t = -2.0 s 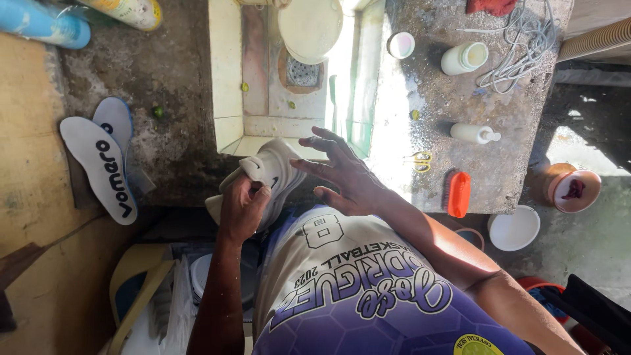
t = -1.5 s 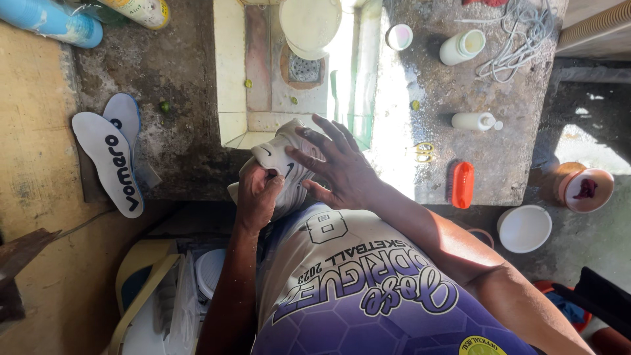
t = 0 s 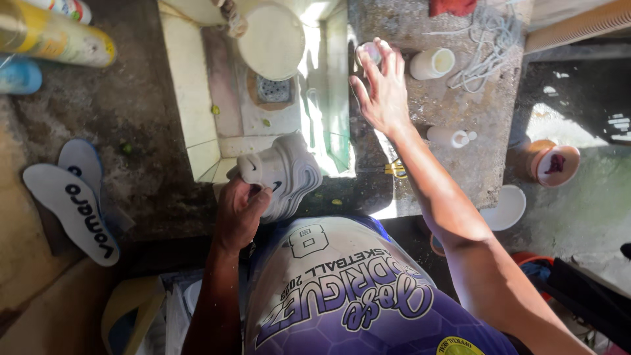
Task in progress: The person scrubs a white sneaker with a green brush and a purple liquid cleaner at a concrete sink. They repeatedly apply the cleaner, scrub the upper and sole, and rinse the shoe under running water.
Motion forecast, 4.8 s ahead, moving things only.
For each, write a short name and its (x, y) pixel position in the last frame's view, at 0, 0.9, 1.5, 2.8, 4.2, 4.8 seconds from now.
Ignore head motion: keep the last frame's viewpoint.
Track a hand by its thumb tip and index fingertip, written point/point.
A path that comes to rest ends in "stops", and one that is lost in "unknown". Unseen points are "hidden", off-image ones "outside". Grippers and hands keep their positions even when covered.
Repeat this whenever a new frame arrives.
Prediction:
white sneaker: (281, 177) (272, 167) (276, 174) (236, 211) (250, 218) (247, 218)
green and white scrub brush: (314, 113) (314, 113) (314, 113) (300, 108) (326, 153) (306, 171)
left hand: (268, 191)/(272, 179) (270, 186)/(270, 169) (270, 187)/(273, 172) (213, 217)/(223, 214) (261, 190)/(254, 212) (242, 178)/(249, 201)
right hand: (351, 79)/(358, 51) (275, 201)/(269, 156) (287, 202)/(283, 152) (310, 117)/(311, 101) (330, 147)/(335, 158) (305, 165)/(337, 164)

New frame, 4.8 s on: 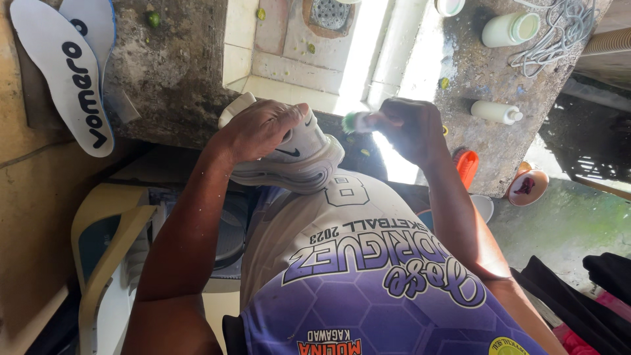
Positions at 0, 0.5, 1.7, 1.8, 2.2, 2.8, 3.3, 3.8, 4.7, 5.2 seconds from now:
white sneaker: (291, 153) (285, 161) (288, 162) (277, 161) (289, 165) (289, 163) (285, 159) (285, 160) (294, 162) (305, 161)
green and white scrub brush: (367, 122) (326, 146) (342, 131) (331, 149) (342, 146) (358, 142) (347, 141) (345, 143) (363, 137) (366, 71)
left hand: (306, 105)/(295, 135) (315, 108)/(298, 140) (322, 117)/(313, 130) (321, 113)/(306, 140) (325, 116)/(298, 144) (337, 115)/(305, 148) (338, 113)/(308, 142) (332, 117)/(302, 145) (337, 119)/(304, 144) (325, 118)/(295, 144)
right hand: (366, 115)/(396, 127) (318, 159)/(344, 131) (329, 150)/(367, 134) (324, 166)/(353, 142) (335, 161)/(348, 134) (334, 156)/(344, 122) (337, 165)/(349, 133) (334, 161)/(354, 130) (338, 156)/(362, 133) unknown

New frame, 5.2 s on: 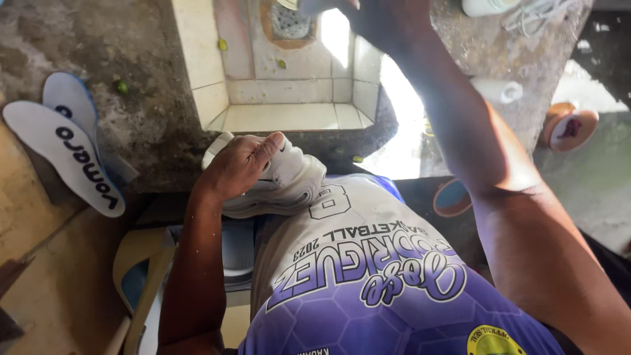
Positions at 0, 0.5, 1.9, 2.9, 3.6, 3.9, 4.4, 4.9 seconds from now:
white sneaker: (276, 177) (274, 169) (280, 166) (270, 173) (261, 180) (263, 176) (261, 176) (267, 177)
green and white scrub brush: (310, 74) (303, 12) (343, 107) (295, 163) (301, 154) (309, 147) (297, 161) (322, 141)
left hand: (281, 132)/(265, 162) (291, 143)/(261, 158) (287, 166)/(276, 154) (283, 120)/(273, 148) (295, 123)/(274, 156) stops

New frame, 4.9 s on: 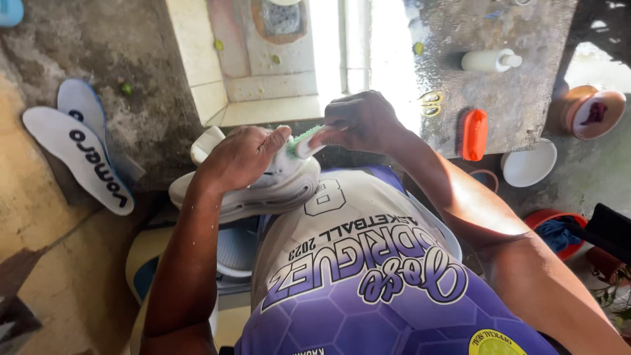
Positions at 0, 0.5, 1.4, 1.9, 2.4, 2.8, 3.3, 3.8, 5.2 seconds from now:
white sneaker: (261, 180) (267, 175) (253, 173) (277, 164) (275, 165) (259, 158) (239, 124) (221, 109) (254, 102)
green and white scrub brush: (311, 141) (303, 145) (294, 164) (359, 97) (357, 98) (349, 123) (363, 152) stops
left hand: (285, 124)/(263, 159) (280, 124)/(274, 148) (283, 118)/(270, 151) (296, 171)/(272, 157) (288, 159)/(269, 151) (249, 114)/(239, 138) (228, 87)/(218, 122) (236, 120)/(210, 90) (252, 112)/(238, 91)
right hand: (302, 155)/(300, 125) (309, 161)/(330, 130) (304, 171)/(311, 138) (363, 99)/(368, 117) (363, 98)/(369, 118) (362, 129)/(371, 115) (303, 110)/(281, 100) (263, 77)/(215, 112) (303, 76)/(273, 96)

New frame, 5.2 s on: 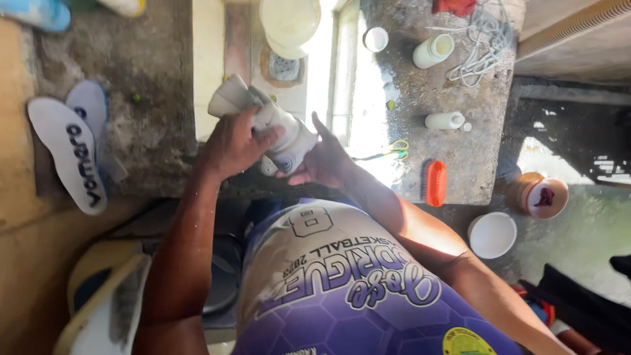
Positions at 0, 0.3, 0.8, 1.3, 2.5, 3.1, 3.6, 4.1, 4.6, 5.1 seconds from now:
white sneaker: (276, 128) (273, 127) (287, 142) (295, 138) (316, 132) (316, 137) (320, 136) (317, 137) (308, 135) (317, 134)
left hand: (279, 131)/(267, 115) (256, 105)/(262, 121) (286, 88)/(274, 122) (313, 89)/(288, 124) (321, 94)/(305, 122) (330, 95)/(307, 125) (334, 94)/(311, 121) (323, 93)/(309, 121) (324, 90)/(298, 118) (328, 94)/(308, 123)
right hand: (318, 117)/(288, 129) (374, 92)/(389, 46) (379, 81)/(378, 48) (338, 155)/(313, 125) (389, 75)/(393, 49) (349, 162)/(327, 134) (369, 142)/(350, 108) (384, 65)/(402, 42) (348, 143)/(334, 128) (347, 148)/(331, 115)

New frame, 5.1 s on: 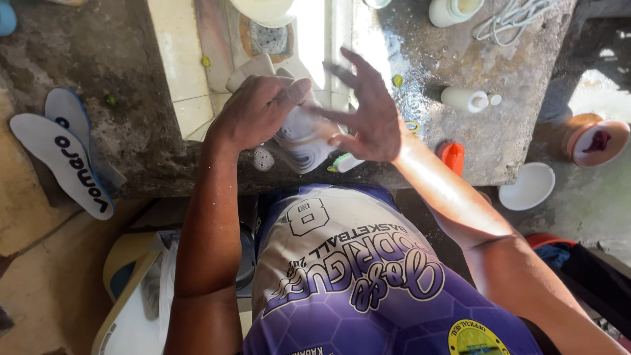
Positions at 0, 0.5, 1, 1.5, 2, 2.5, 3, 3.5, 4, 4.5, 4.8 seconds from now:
white sneaker: (299, 128) (302, 116) (277, 123) (244, 160) (249, 174) (242, 177) (248, 184) (271, 174) (257, 177) (276, 177) (274, 172)
green and white scrub brush: (348, 162) (348, 162) (353, 162) (351, 143) (344, 114) (315, 70) (279, 18) (322, 138) (281, 163) (330, 136) (307, 125)
left hand: (302, 83)/(289, 115) (274, 84)/(271, 116) (235, 97)/(262, 116) (201, 137)/(222, 148) (199, 158)/(222, 151) (188, 188)/(212, 174) (217, 163)/(236, 174) (266, 129)/(259, 156) (277, 129)/(268, 153) (279, 134)/(270, 162) (284, 133)/(276, 155)
right hand: (330, 145)/(309, 107) (346, 146)/(314, 99) (358, 158)/(352, 136) (357, 154)/(356, 134) (351, 129)/(346, 98) unknown

